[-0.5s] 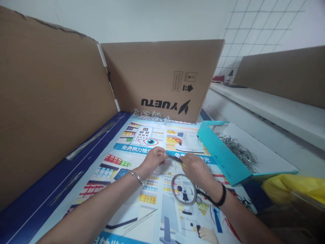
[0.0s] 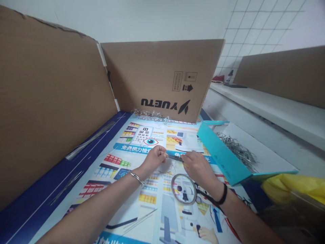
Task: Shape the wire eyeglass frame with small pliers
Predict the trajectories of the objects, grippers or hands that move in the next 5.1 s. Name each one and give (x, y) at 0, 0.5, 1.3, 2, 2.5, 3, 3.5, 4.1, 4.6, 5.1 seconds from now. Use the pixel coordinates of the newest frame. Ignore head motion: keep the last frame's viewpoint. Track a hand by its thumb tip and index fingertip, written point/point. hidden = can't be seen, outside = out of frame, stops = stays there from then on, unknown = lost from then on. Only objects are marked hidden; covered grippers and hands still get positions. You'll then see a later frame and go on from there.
left hand: (169, 155)/(165, 152) (169, 154)/(166, 152) (169, 156)/(166, 152) (168, 155)/(163, 151) (165, 152)/(160, 150) (165, 151)/(160, 149) (163, 151)/(159, 148) (166, 153)/(162, 151) (168, 157)/(167, 153) (170, 156)/(166, 155)

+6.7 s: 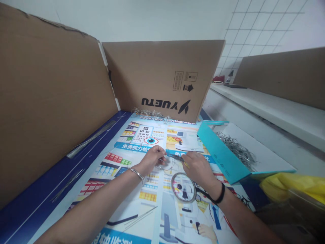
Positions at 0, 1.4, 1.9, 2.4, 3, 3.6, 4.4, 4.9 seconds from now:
small yellow-handled pliers: (180, 159) (182, 160) (154, 175) (182, 160) (182, 160) (181, 160) (182, 160) (183, 163)
right hand: (185, 162)/(183, 160) (181, 165)/(176, 159) (161, 182)/(151, 178) (184, 163)/(182, 159) (185, 163)/(182, 159) (186, 163)/(183, 161) (185, 163)/(183, 161) (185, 165)/(184, 165)

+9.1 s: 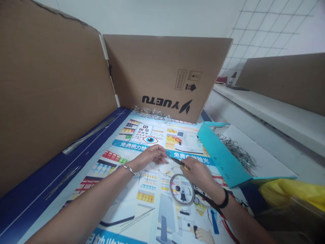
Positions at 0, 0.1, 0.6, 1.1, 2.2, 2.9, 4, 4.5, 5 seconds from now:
left hand: (164, 152)/(165, 152) (164, 152)/(164, 153) (166, 157)/(164, 152) (167, 155)/(166, 153) (165, 155)/(164, 150) (166, 156)/(164, 151) (167, 159)/(166, 152) stops

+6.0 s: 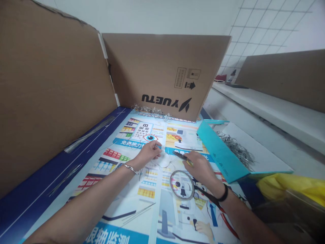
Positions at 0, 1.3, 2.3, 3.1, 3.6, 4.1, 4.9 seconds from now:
small yellow-handled pliers: (184, 157) (179, 162) (145, 169) (130, 170) (124, 166) (134, 166) (128, 174)
thin wire eyeglass frame: (162, 156) (161, 158) (151, 143) (140, 134) (138, 129) (141, 133) (143, 134)
left hand: (163, 151)/(161, 147) (161, 150)/(158, 152) (150, 137)/(149, 139) (140, 127)/(139, 129) (136, 122)/(136, 125) (141, 126)/(140, 128) (142, 127)/(142, 129)
right hand: (186, 161)/(184, 157) (183, 166)/(179, 162) (149, 171)/(152, 172) (139, 171)/(138, 173) (129, 169)/(128, 166) (143, 165)/(135, 163) (137, 171)/(128, 171)

